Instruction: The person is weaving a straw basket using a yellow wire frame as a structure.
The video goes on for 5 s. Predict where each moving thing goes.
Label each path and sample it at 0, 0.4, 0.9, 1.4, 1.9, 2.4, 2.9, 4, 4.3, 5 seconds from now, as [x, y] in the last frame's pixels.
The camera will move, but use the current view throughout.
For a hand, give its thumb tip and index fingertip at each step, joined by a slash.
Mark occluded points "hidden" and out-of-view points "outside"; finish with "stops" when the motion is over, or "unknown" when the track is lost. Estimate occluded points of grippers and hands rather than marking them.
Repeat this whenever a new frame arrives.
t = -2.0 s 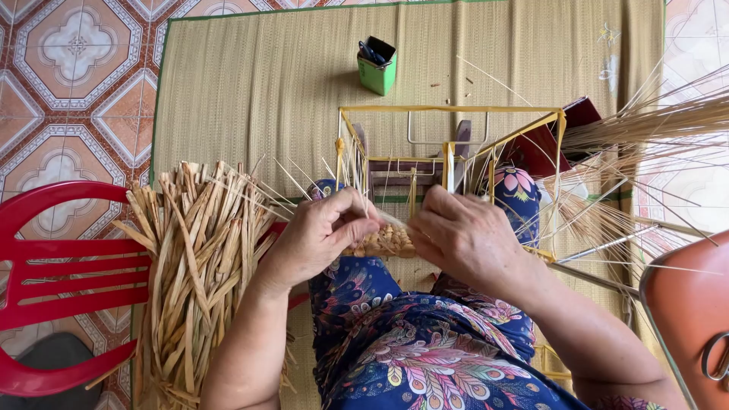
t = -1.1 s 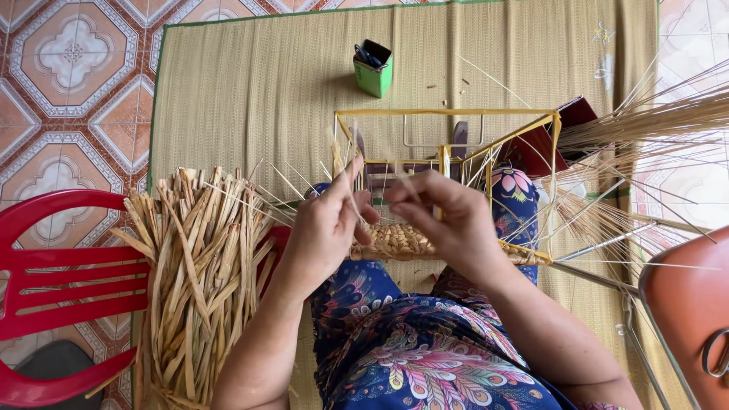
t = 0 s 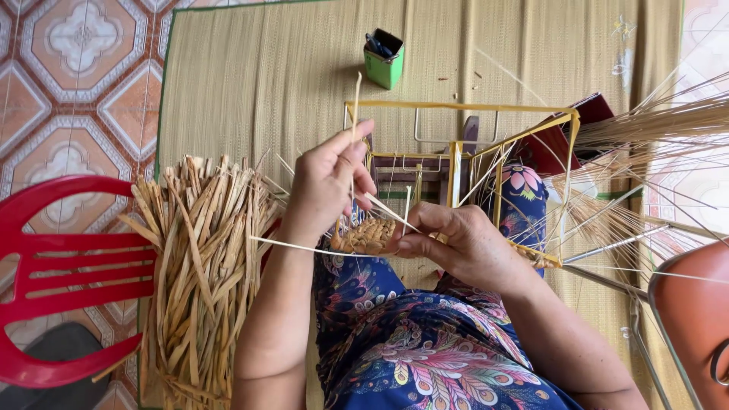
left hand: [361, 146]/[373, 125] [376, 143]/[367, 111] [381, 155]/[386, 155] [376, 157]/[340, 103] [371, 279]/[334, 262] [407, 231]/[394, 228] [410, 249]/[400, 246] [383, 218]/[360, 165] [360, 217]/[333, 171] [379, 183]/[343, 131]
right hand: [401, 243]/[399, 237] [385, 212]/[386, 207] [375, 205]/[379, 189] [404, 229]/[415, 214] [454, 185]/[474, 137] [450, 252]/[452, 238] [433, 260]/[432, 249] [430, 240]/[449, 165] [426, 249]/[431, 243] [419, 231]/[427, 171]

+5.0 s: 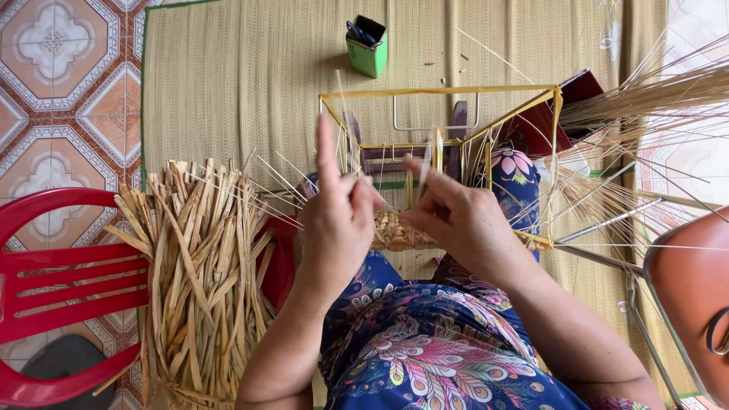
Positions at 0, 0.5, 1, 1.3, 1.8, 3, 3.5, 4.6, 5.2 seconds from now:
yellow wire basket frame with woven straw: [439, 171] [432, 178] [431, 173] [426, 173] [427, 172] [417, 171] [416, 173] stops
left hand: [360, 175]/[317, 125] [383, 191]/[357, 125] [408, 204]/[365, 127] [390, 207]/[314, 147] [491, 241]/[487, 202] [469, 203]/[462, 164] [493, 223]/[488, 205] [491, 204]/[476, 135] [520, 253]/[506, 228]
right hand: [405, 221]/[408, 159] [397, 199]/[419, 139] [453, 254]/[460, 228] [454, 233]/[462, 229] [523, 205]/[526, 207] [491, 200]/[511, 146] [531, 214]/[534, 168] [502, 187]/[507, 166] [530, 276]/[517, 264]

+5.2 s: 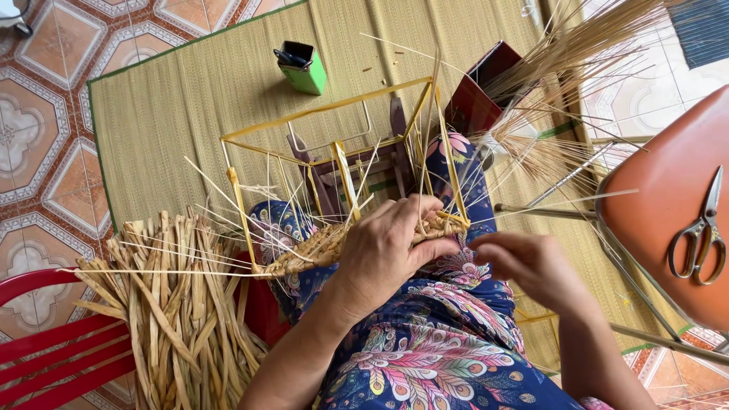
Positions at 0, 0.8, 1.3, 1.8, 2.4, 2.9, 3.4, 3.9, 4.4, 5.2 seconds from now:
yellow wire basket frame with woven straw: [344, 182] [307, 57] [377, 161] [390, 182] [392, 186] [400, 178] [392, 182] stops
left hand: [450, 233]/[434, 212] [101, 212]/[97, 206] [266, 250]/[274, 249] [270, 293]/[235, 283] [317, 296]/[313, 272] [305, 243]/[302, 232] [320, 240]/[323, 239] [322, 228]/[322, 230] [348, 236]/[352, 239] [357, 239]/[354, 236]
right hand: [484, 252]/[472, 243] [563, 55]/[545, 46] [495, 182]/[493, 171] [499, 197]/[500, 189] [481, 241]/[485, 232] [341, 275]/[333, 266] [341, 258]/[342, 240] [333, 231]/[331, 221] [387, 244]/[385, 236] [361, 196]/[358, 196]

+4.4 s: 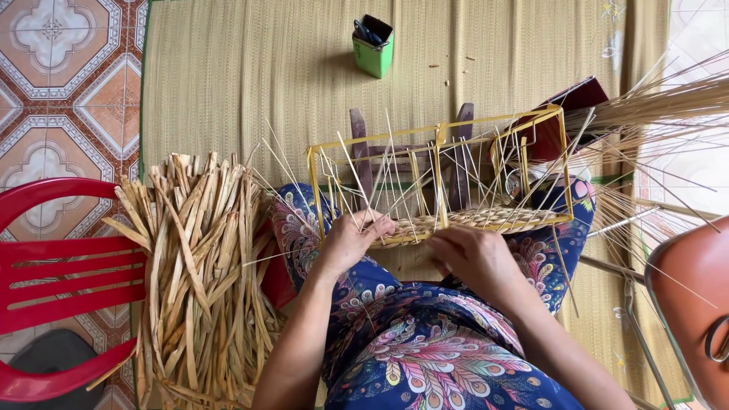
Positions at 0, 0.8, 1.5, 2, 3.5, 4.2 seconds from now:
left hand: [389, 226]/[390, 229] [397, 231]/[393, 227] [402, 259]/[403, 254] [403, 256]/[404, 249] [402, 251]/[393, 246] [399, 233]/[390, 228]
right hand: [435, 244]/[432, 236] [411, 190]/[407, 189] [396, 270]/[391, 259] [416, 270]/[406, 258] [419, 241]/[428, 233] [437, 247]/[452, 256]

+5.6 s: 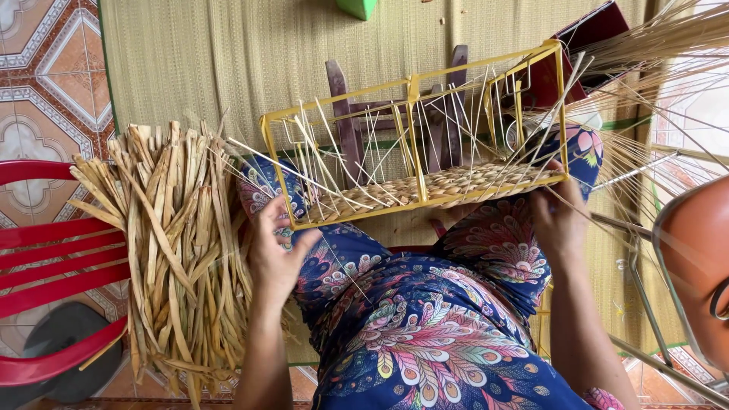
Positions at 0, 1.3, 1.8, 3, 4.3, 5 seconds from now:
yellow wire basket frame with woven straw: [416, 139] [394, 146] stops
left hand: [304, 224]/[275, 201] [471, 199]/[459, 188] [453, 156]/[455, 161] [463, 187]/[462, 188] [479, 190]/[489, 194] [480, 190]/[489, 194]
right hand: [544, 186]/[559, 161] [484, 220]/[493, 206] [470, 179]/[480, 151] [513, 160]/[516, 162] [539, 200]/[526, 186] [536, 169]/[527, 172]

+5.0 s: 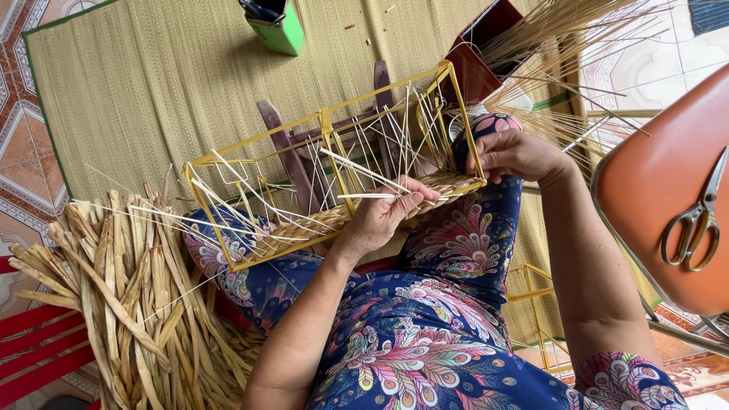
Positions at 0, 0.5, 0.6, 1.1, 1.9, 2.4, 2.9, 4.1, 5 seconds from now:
yellow wire basket frame with woven straw: [334, 169] [337, 166] [335, 167] [328, 164] [325, 163] [329, 157] stops
left hand: [420, 196]/[432, 197] [421, 194]/[431, 196] [417, 192]/[430, 197] [436, 190]/[437, 189] [433, 199]/[423, 200] [436, 187]/[430, 177] [430, 168]/[427, 181] [380, 209]/[370, 191] [391, 205]/[377, 198]
right hand: [479, 163]/[473, 167] [443, 116]/[445, 129] [442, 114]/[443, 122] [472, 204]/[459, 197] [454, 192]/[460, 184] [459, 188]/[475, 184] [466, 178]/[470, 185] [450, 172]/[452, 168] [433, 188]/[439, 180]

